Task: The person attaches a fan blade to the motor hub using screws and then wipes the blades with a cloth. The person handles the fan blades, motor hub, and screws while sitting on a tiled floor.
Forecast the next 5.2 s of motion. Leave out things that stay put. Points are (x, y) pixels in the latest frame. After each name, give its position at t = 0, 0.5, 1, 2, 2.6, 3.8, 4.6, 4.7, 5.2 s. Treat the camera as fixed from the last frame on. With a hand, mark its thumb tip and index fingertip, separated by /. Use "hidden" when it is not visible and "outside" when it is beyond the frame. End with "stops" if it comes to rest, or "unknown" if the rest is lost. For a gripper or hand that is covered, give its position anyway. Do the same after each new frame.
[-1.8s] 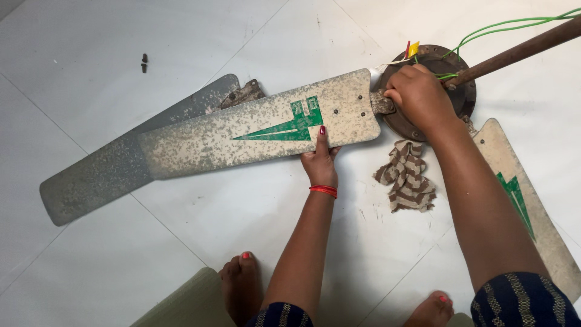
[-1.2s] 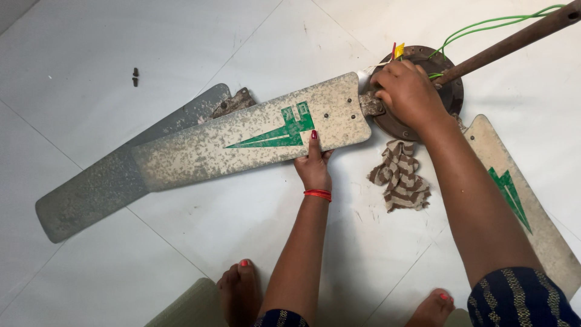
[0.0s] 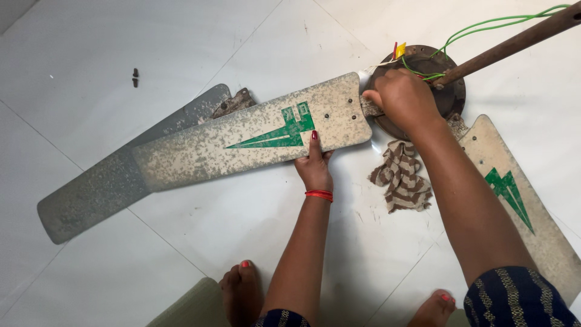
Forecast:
ceiling fan motor hub with rod and blade: (432, 93) (431, 93) (431, 94) (430, 93) (428, 93) (425, 96) (420, 92) stops
right hand: (370, 98)/(384, 94) (375, 96)/(377, 88) (377, 97)/(379, 90) (375, 101)/(378, 90) (374, 98)/(380, 91) (370, 96)/(377, 93) (379, 113)/(388, 111) (378, 111)/(388, 110) (381, 116)/(381, 107)

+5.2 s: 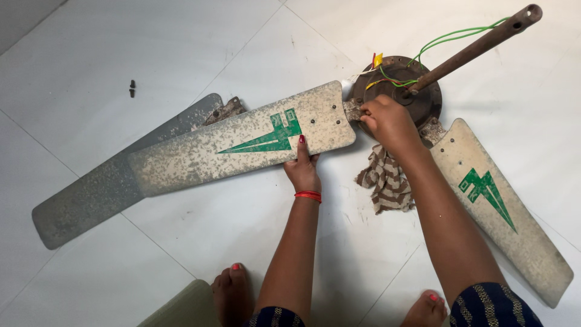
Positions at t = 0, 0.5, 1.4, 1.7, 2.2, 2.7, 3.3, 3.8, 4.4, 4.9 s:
ceiling fan motor hub with rod and blade: (401, 95) (401, 96) (406, 98) (403, 99) (391, 93) (395, 96) (396, 90) (393, 89) (391, 74) (383, 65)
beige fan blade with green logo: (245, 143) (244, 140) (244, 141) (245, 142) (241, 138) (245, 113) (241, 87) (242, 85) (251, 40) outside
left hand: (301, 140)/(305, 137) (301, 138)/(308, 140) (300, 139)/(306, 139) (301, 139)/(307, 139) (304, 140)/(312, 145) (302, 130)/(310, 134) (305, 110)/(311, 118) (342, 124)/(341, 117) (347, 98)/(334, 84) (347, 134)/(325, 129)
right hand: (365, 119)/(365, 110) (366, 115)/(365, 112) (357, 97)/(357, 94) (356, 100)/(361, 101) (346, 116)/(349, 94) (362, 154)/(370, 151) (426, 132)/(456, 116) (436, 138)/(451, 142) (418, 127)/(436, 137) (375, 120)/(393, 128)

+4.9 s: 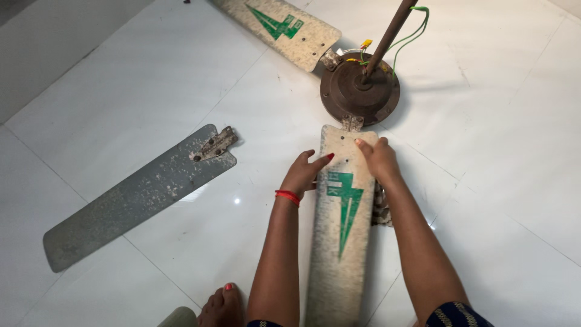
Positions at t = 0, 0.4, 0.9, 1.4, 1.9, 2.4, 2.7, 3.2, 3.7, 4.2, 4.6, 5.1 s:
ceiling fan motor hub with rod and blade: (360, 89) (359, 88) (353, 88) (353, 88) (352, 85) (354, 93) (363, 117) (365, 124) (369, 120) (366, 121) (366, 121) (369, 126)
beige fan blade with green logo: (277, 25) (338, 10) (385, 15) (392, 9) outside (454, 30) (463, 49) (462, 54) (466, 47) (463, 50) (460, 49) (453, 59)
left hand: (330, 157)/(310, 153) (297, 175)/(254, 139) (273, 163)/(244, 135) (286, 160)/(260, 136) (316, 139)/(302, 125) (336, 118)/(321, 107) (347, 143)/(331, 133) (305, 129)/(296, 127) (293, 121)/(286, 121) (286, 114)/(284, 112) (288, 120)/(286, 119) (267, 133)/(246, 113)
right hand: (358, 141)/(378, 147) (327, 131)/(330, 134) (281, 109)/(274, 113) (384, 96)/(382, 94) (370, 81)/(390, 70) (369, 97)/(388, 89) (381, 122)/(398, 113) (360, 148)/(377, 137) (357, 147)/(373, 138) (357, 145)/(372, 137) (358, 146)/(372, 136) (336, 140)/(355, 127)

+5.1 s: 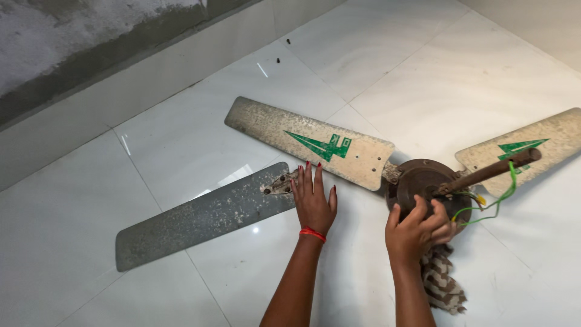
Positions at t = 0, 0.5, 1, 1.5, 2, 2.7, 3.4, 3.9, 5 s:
grey-backed fan blade with green logo: (209, 217) (209, 217) (209, 217) (209, 217) (209, 217) (209, 217) (206, 211) (217, 220) (275, 224)
brown striped cloth: (440, 280) (440, 280) (440, 280) (440, 280) (440, 280) (440, 280) (440, 280) (440, 280) (400, 254)
small dark screw: (278, 60) (278, 60) (278, 60) (276, 23) hidden hidden hidden hidden (352, 278)
left hand: (331, 186)/(318, 166) (277, 140)/(256, 120) (264, 109)/(247, 91) (263, 114)/(246, 98) (261, 110)/(245, 91) (305, 162)/(286, 132) (302, 173)/(296, 160) (311, 184)/(308, 179) outside/(245, 302)
right hand: (396, 206)/(419, 198) (280, 137)/(287, 114) (259, 67)/(259, 49) (275, 30)/(280, 23) (273, 61)/(272, 60) (331, 214)/(331, 208) (357, 241)/(353, 235) (358, 255)/(351, 244) (398, 239)/(393, 235)

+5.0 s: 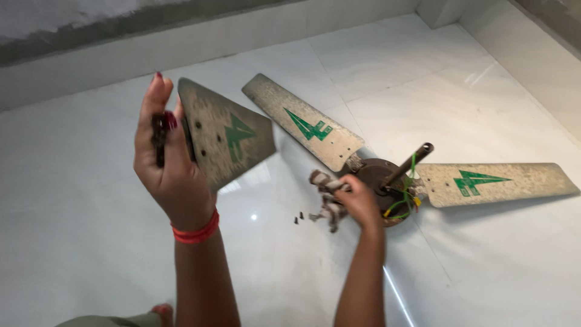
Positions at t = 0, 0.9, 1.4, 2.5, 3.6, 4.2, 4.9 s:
grey-backed fan blade with green logo: (225, 134) (328, 252) (321, 230) (328, 224) (337, 225) (341, 222) (333, 222)
brown striped cloth: (330, 200) (223, 194) (312, 211) (328, 207) (362, 214) (324, 206) (273, 207)
left hand: (171, 126)/(160, 89) (222, 191)/(238, 179) (234, 194)/(253, 185) (258, 191)/(264, 182) (259, 189)/(265, 181) (259, 187)/(265, 180) (245, 186)/(263, 189)
right hand: (339, 197)/(337, 194) (218, 222)/(226, 205) (324, 220)/(329, 222) (338, 220)/(342, 204) (362, 221)/(374, 210) (331, 213)/(343, 201) (289, 213)/(293, 198)

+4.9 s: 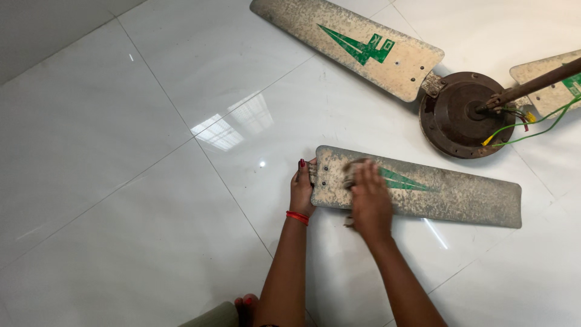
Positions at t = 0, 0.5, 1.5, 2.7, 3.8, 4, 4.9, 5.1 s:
brown striped cloth: (352, 186) (328, 195) (313, 180) (335, 184) (440, 200) (455, 203) (398, 198) (385, 197)
left hand: (302, 162)/(318, 160) (302, 165)/(316, 163) (288, 161)/(312, 157) (286, 165)/(311, 161) (291, 164)/(314, 164) (293, 164)/(313, 169) stops
right hand: (360, 186)/(361, 168) (320, 185)/(311, 172) (312, 179)/(308, 174) (337, 169)/(333, 153) (452, 181)/(475, 172) (477, 184)/(506, 178) (404, 179)/(423, 162) (391, 178)/(406, 161)

